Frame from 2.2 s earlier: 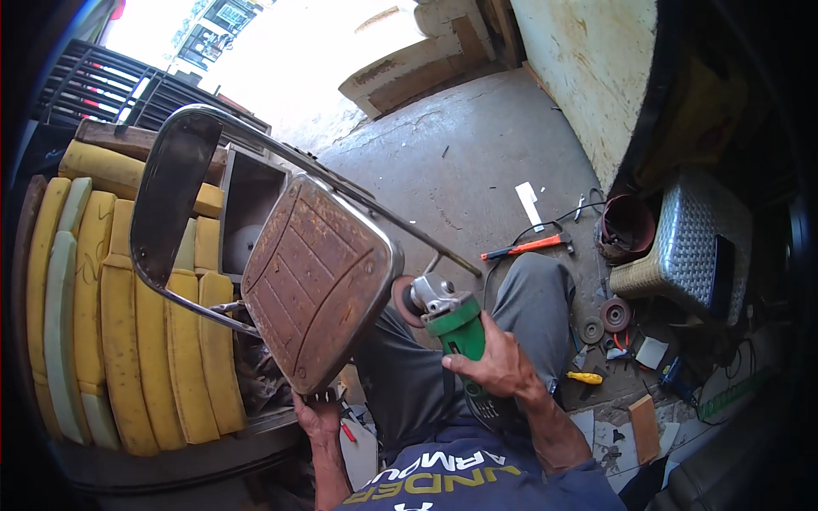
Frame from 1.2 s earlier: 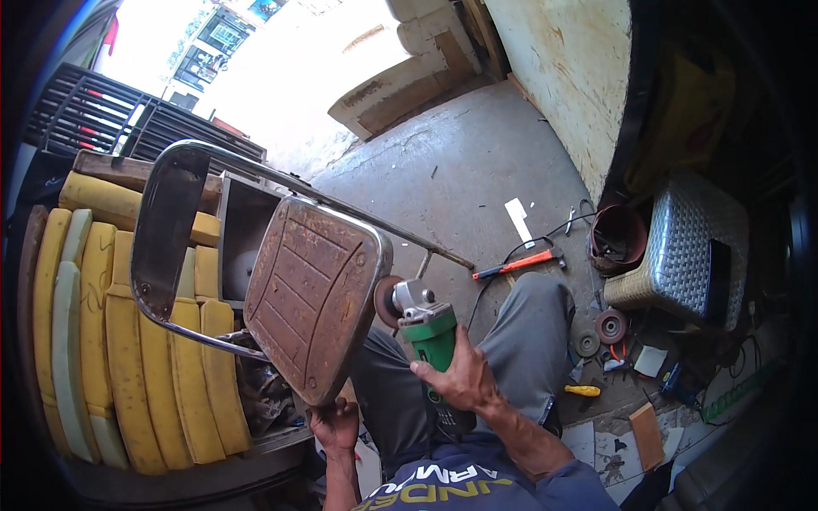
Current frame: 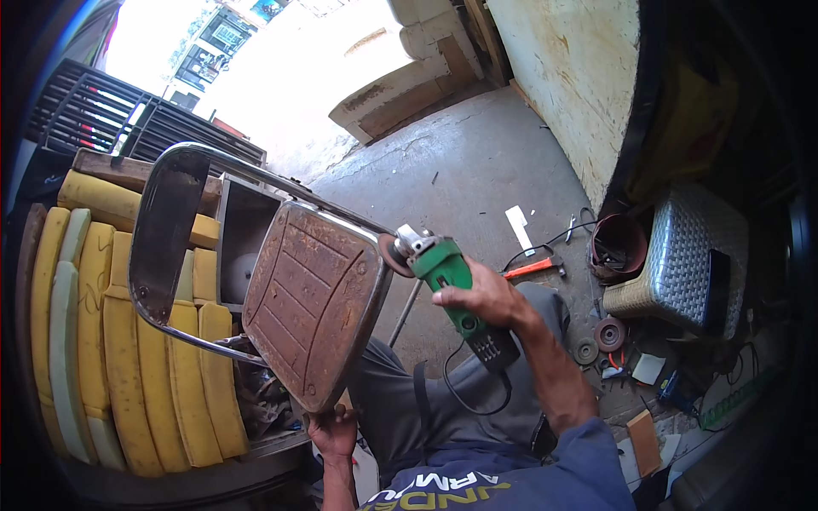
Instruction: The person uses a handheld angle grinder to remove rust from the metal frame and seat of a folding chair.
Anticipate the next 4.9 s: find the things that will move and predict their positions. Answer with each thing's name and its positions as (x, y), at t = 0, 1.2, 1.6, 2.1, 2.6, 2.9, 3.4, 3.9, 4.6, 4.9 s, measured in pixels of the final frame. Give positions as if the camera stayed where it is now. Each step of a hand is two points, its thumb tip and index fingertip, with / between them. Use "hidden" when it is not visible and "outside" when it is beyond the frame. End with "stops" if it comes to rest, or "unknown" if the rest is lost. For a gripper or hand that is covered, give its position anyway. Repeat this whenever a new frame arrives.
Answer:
green angle grinder: (450, 281) (455, 285) (443, 311) (437, 334) (406, 373) (424, 346) (405, 359) (386, 381) (421, 348) (399, 394)
left hand: (308, 408)/(316, 398) (310, 409)/(317, 399) (312, 409)/(318, 399) (312, 408)/(320, 396) (314, 407)/(324, 394) (315, 410)/(326, 396) (315, 410)/(324, 394) (315, 409)/(325, 393) (345, 420)/(370, 422) (357, 414)/(384, 417)
right hand: (437, 301)/(447, 276) (448, 309)/(453, 279) (433, 343)/(461, 307) (426, 371)/(456, 321) (409, 405)/(428, 345) (416, 388)/(439, 328) (409, 395)/(426, 334) (401, 415)/(409, 351) (410, 386)/(439, 327) (399, 415)/(424, 360)

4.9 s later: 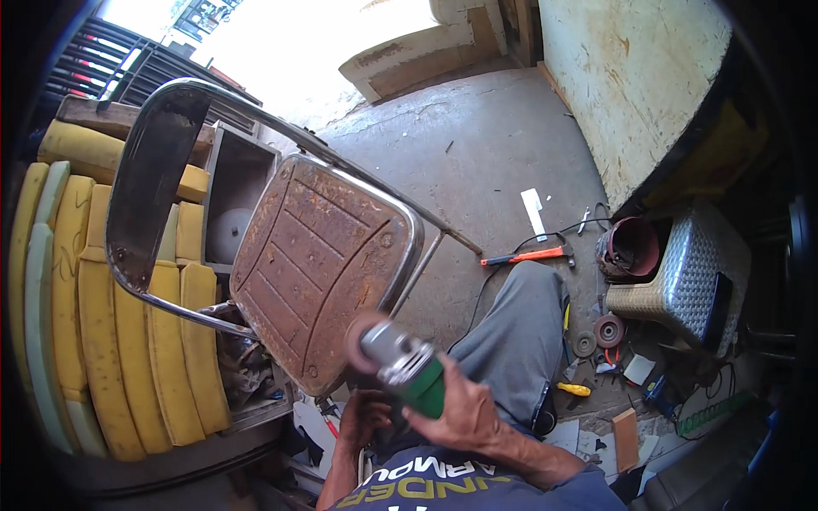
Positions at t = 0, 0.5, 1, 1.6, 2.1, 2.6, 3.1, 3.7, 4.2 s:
green angle grinder: (417, 381) (453, 334) (424, 384) (437, 354) (433, 365) (439, 354) (447, 344) (460, 328) (471, 294)
right hand: (414, 403)/(445, 345) (431, 372)/(464, 335) (413, 405)/(443, 359) (420, 387)/(451, 347) (423, 387)/(448, 351) (425, 383)/(449, 347) (434, 366)/(455, 336) (445, 355)/(472, 319) (463, 332)/(496, 278)

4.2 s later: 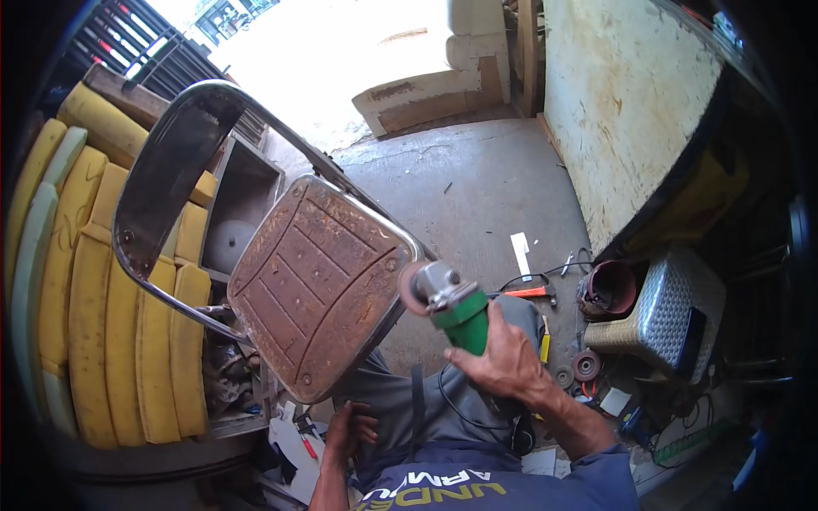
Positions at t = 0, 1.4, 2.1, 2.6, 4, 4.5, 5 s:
green angle grinder: (463, 319) (483, 287) (493, 277) (490, 295) (454, 346) (467, 344) (457, 302)
rusty metal folding chair: (309, 278) (309, 278) (309, 278) (309, 278) (294, 310) (303, 300) (295, 299)
left hand: (344, 403)/(366, 409) (339, 403)/(363, 411) (337, 400)/(362, 408) (333, 402)/(357, 411) (253, 416)/(263, 396) (263, 410)/(275, 390) (256, 404)/(269, 383)
right hand: (454, 352)/(485, 307) (475, 317)/(494, 277) (486, 297)/(489, 270) (480, 316)/(486, 283) (454, 378)/(459, 338) (464, 369)/(466, 335) (459, 329)/(466, 294)

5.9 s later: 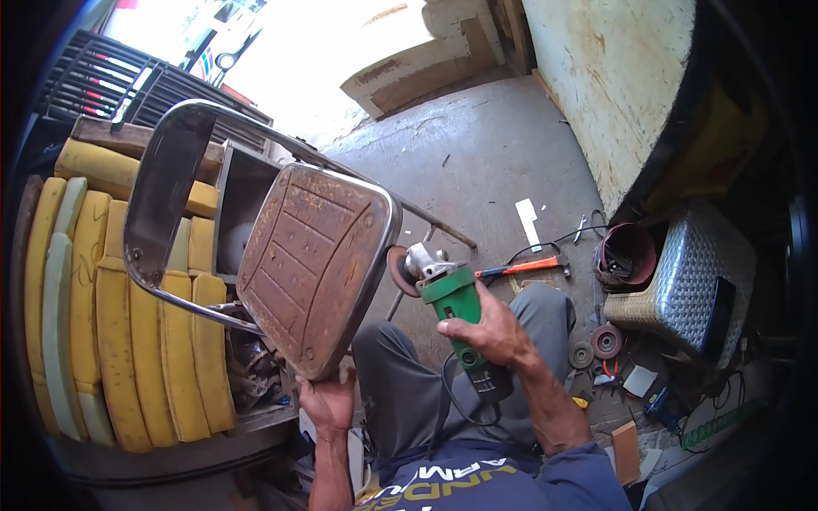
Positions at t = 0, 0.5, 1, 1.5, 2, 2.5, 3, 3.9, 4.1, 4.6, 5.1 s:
green angle grinder: (454, 304) (425, 303) (426, 283) (419, 308) (429, 253) (427, 271) (430, 231) (421, 299) (414, 314) (419, 280) (415, 323)
rusty metal folding chair: (307, 262) (305, 225) (307, 215) (303, 219) (304, 217) (301, 217) (302, 214) (300, 223) stops
left hand: (296, 372)/(310, 350) (318, 321)/(340, 306) (305, 311)/(320, 295) (304, 313)/(325, 303) (303, 312)/(325, 300) (304, 311)/(325, 301) (302, 308)/(324, 301) (311, 308)/(331, 306) stops
right hand: (445, 322)/(456, 292) (411, 320)/(432, 288) (410, 310)/(424, 285) (406, 314)/(420, 286) (417, 271)/(433, 252) (415, 272)/(424, 254) (423, 232)/(424, 239) (402, 318)/(435, 285) (395, 333)/(432, 299) (397, 319)/(437, 283) (417, 344)/(440, 291)

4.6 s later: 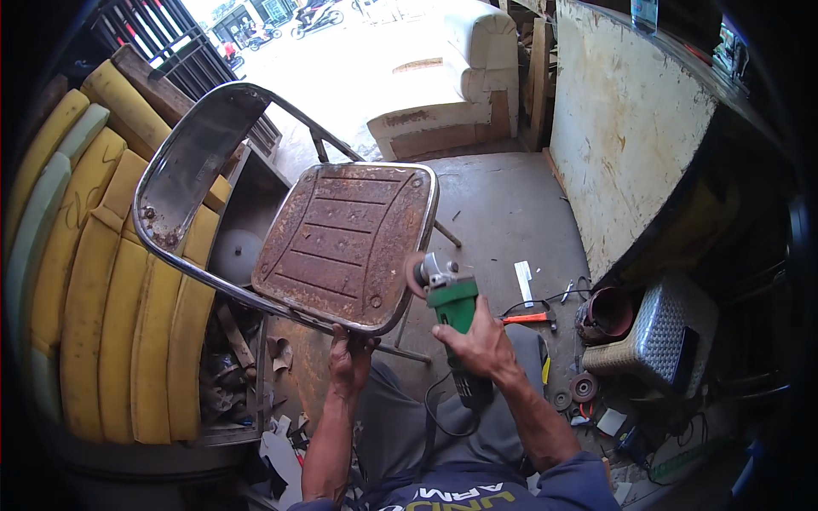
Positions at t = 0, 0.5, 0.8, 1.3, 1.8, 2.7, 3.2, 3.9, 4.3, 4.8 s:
green angle grinder: (455, 310) (451, 347) (452, 295) (430, 313) (426, 261) (448, 296) (433, 331) (453, 321) (435, 338) (443, 332)
rusty metal folding chair: (335, 243) (335, 242) (335, 242) (335, 243) (334, 244) (325, 280) stops
left hand: (330, 325)/(350, 323) (331, 328)/(350, 327) (332, 330)/(350, 328) (332, 328)/(351, 325) (335, 323)/(355, 323) (293, 344)/(309, 349) (280, 347)/(295, 337) (278, 350)/(296, 340) stops
right hand: (436, 342)/(466, 316) (453, 366)/(474, 322) (457, 327)/(475, 280) (455, 331)/(460, 275) (450, 297)/(450, 253) (444, 336)/(468, 295) (427, 361)/(453, 323) (429, 347)/(466, 321) (420, 355)/(456, 327) (423, 354)/(461, 327)

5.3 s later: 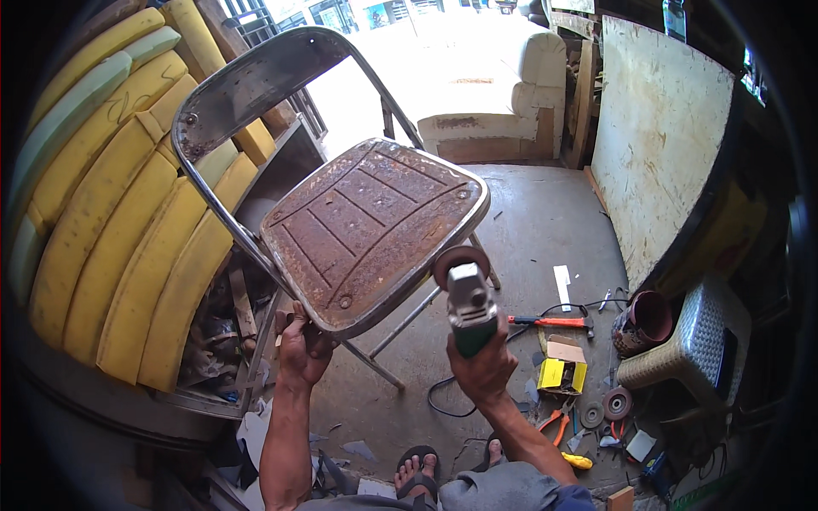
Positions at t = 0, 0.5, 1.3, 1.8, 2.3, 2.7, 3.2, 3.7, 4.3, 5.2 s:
green angle grinder: (472, 316) (472, 316) (498, 258) (444, 327) (481, 272) (462, 314) (472, 309) (464, 312) (501, 295) (475, 277)
rusty metal folding chair: (358, 227) (358, 225) (359, 226) (364, 224) (366, 214) (369, 205) (366, 210) (371, 211) (388, 204) (402, 201)
left hand: (294, 301)/(321, 294) (295, 302)/(321, 296) (297, 300)/(322, 295) (293, 301)/(320, 295) (312, 289)/(337, 283) (332, 279)/(358, 278) (334, 270)/(354, 275) (312, 273)/(346, 276) (366, 272)/(406, 277) (341, 280)/(357, 285)
right hand: (456, 339)/(501, 307) (461, 338)/(506, 300) (489, 299)/(527, 258) (447, 352)/(479, 304) (474, 300)/(510, 264) (459, 339)/(494, 293) (460, 345)/(498, 292) (456, 351)/(497, 285) (484, 341)/(543, 286) (467, 326)/(514, 258)

